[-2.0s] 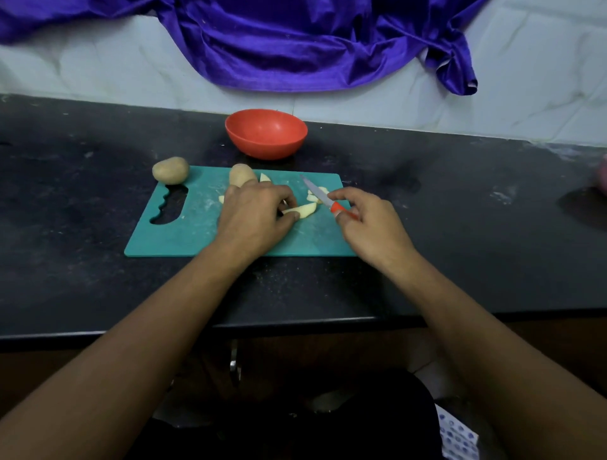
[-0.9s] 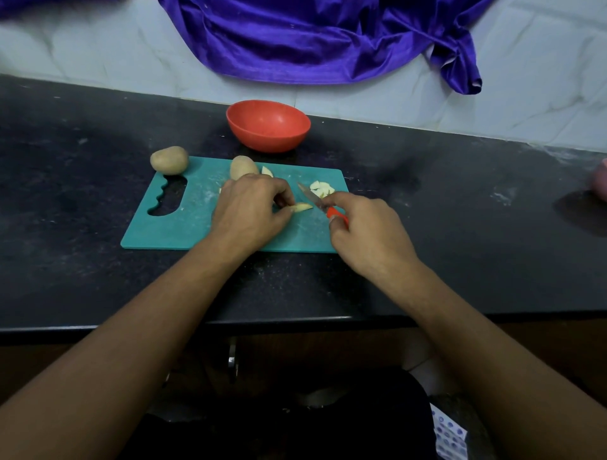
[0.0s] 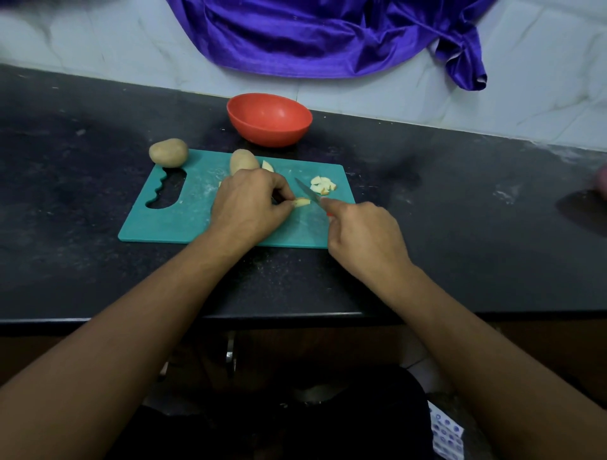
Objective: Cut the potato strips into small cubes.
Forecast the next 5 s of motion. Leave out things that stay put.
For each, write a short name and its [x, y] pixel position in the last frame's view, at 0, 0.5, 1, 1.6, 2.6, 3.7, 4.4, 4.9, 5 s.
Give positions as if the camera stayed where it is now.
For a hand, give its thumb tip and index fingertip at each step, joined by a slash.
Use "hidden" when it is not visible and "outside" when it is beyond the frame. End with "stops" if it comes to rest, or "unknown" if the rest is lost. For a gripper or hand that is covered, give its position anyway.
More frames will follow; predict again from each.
small knife with orange handle: [318, 200] [318, 203] [324, 211] [317, 207] [308, 208] [319, 215] [312, 215] [305, 205] [305, 210]
right hand: [336, 214]/[320, 189] [331, 206]/[314, 191] [336, 217]/[322, 195] [331, 228]/[322, 199] [322, 228]/[313, 197] [328, 219]/[316, 195] [322, 226]/[313, 201] [322, 224]/[311, 194] [319, 231]/[310, 199]

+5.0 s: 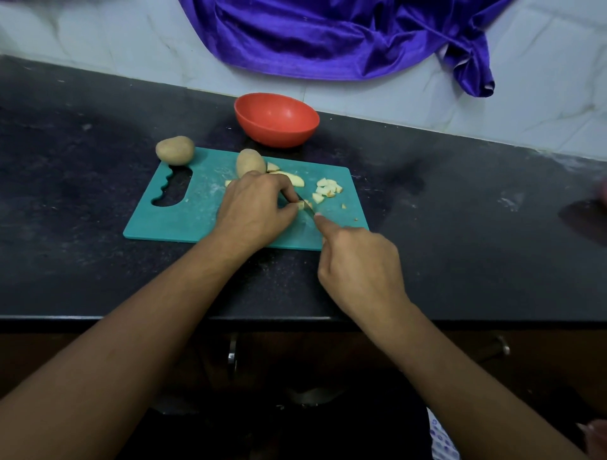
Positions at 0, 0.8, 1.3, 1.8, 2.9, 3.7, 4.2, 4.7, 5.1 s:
small knife with orange handle: [312, 212] [314, 213] [329, 215] [307, 213] [317, 218] [314, 222] [308, 219] [321, 218] [307, 220]
left hand: [297, 201]/[295, 199] [297, 202]/[293, 201] [293, 202]/[291, 205] [291, 202]/[291, 205] [287, 205]/[287, 208] [286, 206]/[288, 210] [284, 205]/[286, 211] stops
right hand: [326, 233]/[317, 201] [326, 222]/[315, 193] [337, 220]/[326, 199] [319, 231]/[309, 202] [324, 225]/[312, 204] [323, 228]/[312, 204] [315, 226]/[304, 197] [327, 225]/[317, 202] [314, 226]/[302, 198]

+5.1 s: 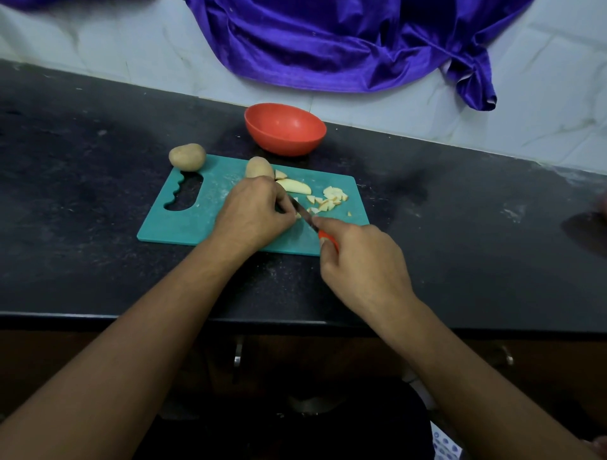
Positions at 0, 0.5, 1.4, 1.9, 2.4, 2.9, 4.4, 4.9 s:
small knife with orange handle: [315, 227] [320, 227] [310, 239] [353, 216] [345, 202] [345, 204] [328, 235] [328, 237]
potato strip: [296, 186] [296, 186] [296, 186] [296, 186] [296, 186] [303, 188] [303, 219] [302, 220]
left hand: [289, 211]/[291, 216] [290, 210]/[292, 210] [267, 184]/[282, 176] [270, 189]/[285, 186] [282, 187]/[289, 182] [304, 188]/[305, 177] [296, 221]/[296, 214] [296, 223]/[296, 216]
right hand: [321, 233]/[310, 206] [331, 233]/[319, 214] [323, 248]/[306, 224] [366, 221]/[352, 204] [352, 211]/[353, 185] [352, 214]/[347, 184] [334, 242]/[343, 255] [332, 243]/[341, 256]

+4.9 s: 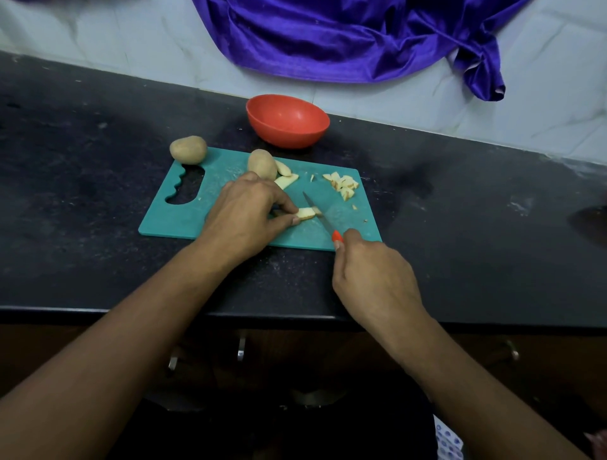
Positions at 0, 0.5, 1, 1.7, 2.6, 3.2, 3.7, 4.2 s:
right hand: [336, 236]/[345, 250] [337, 239]/[344, 254] [335, 240]/[344, 255] [336, 240]/[345, 253] [330, 238]/[338, 247] [328, 239]/[336, 245] stops

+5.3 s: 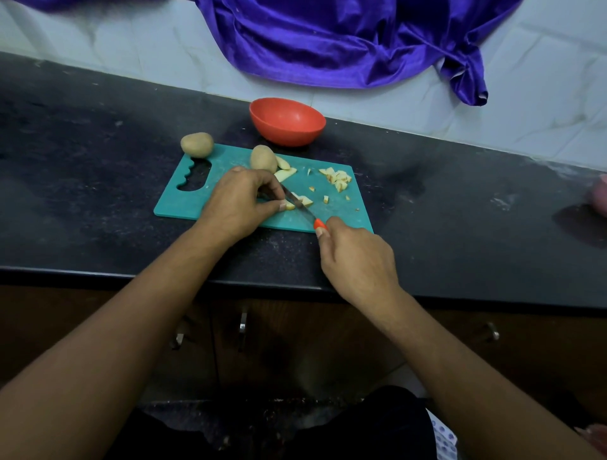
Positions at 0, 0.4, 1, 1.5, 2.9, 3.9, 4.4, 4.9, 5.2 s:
small knife with orange handle: [315, 219] [315, 219] [312, 220] [309, 222] [359, 198] [349, 202] [344, 204] [321, 212] [319, 214]
potato strip: [285, 175] [285, 175] [285, 175] [285, 175] [285, 175] [297, 181] [290, 207] stops
left hand: [286, 206]/[283, 199] [282, 207]/[283, 200] [280, 206]/[278, 200] [284, 209]/[278, 202] [260, 200]/[271, 195] [298, 182]/[286, 178] [291, 206]/[286, 200] [285, 202]/[281, 195] [283, 202]/[279, 199]
right hand: [318, 225]/[326, 236] [318, 226]/[327, 237] [317, 226]/[324, 237] [313, 227]/[322, 235] [364, 203]/[371, 219] [354, 207]/[359, 222] [349, 212]/[353, 227] [324, 218]/[333, 226] [320, 221]/[329, 226]

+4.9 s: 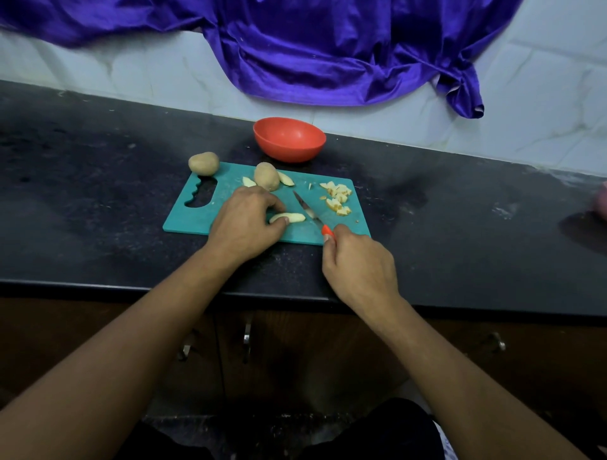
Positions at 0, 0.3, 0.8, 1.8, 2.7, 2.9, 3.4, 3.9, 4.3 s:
right hand: [324, 231]/[333, 238] [321, 233]/[329, 238] [322, 232]/[331, 238] [316, 233]/[325, 239] stops

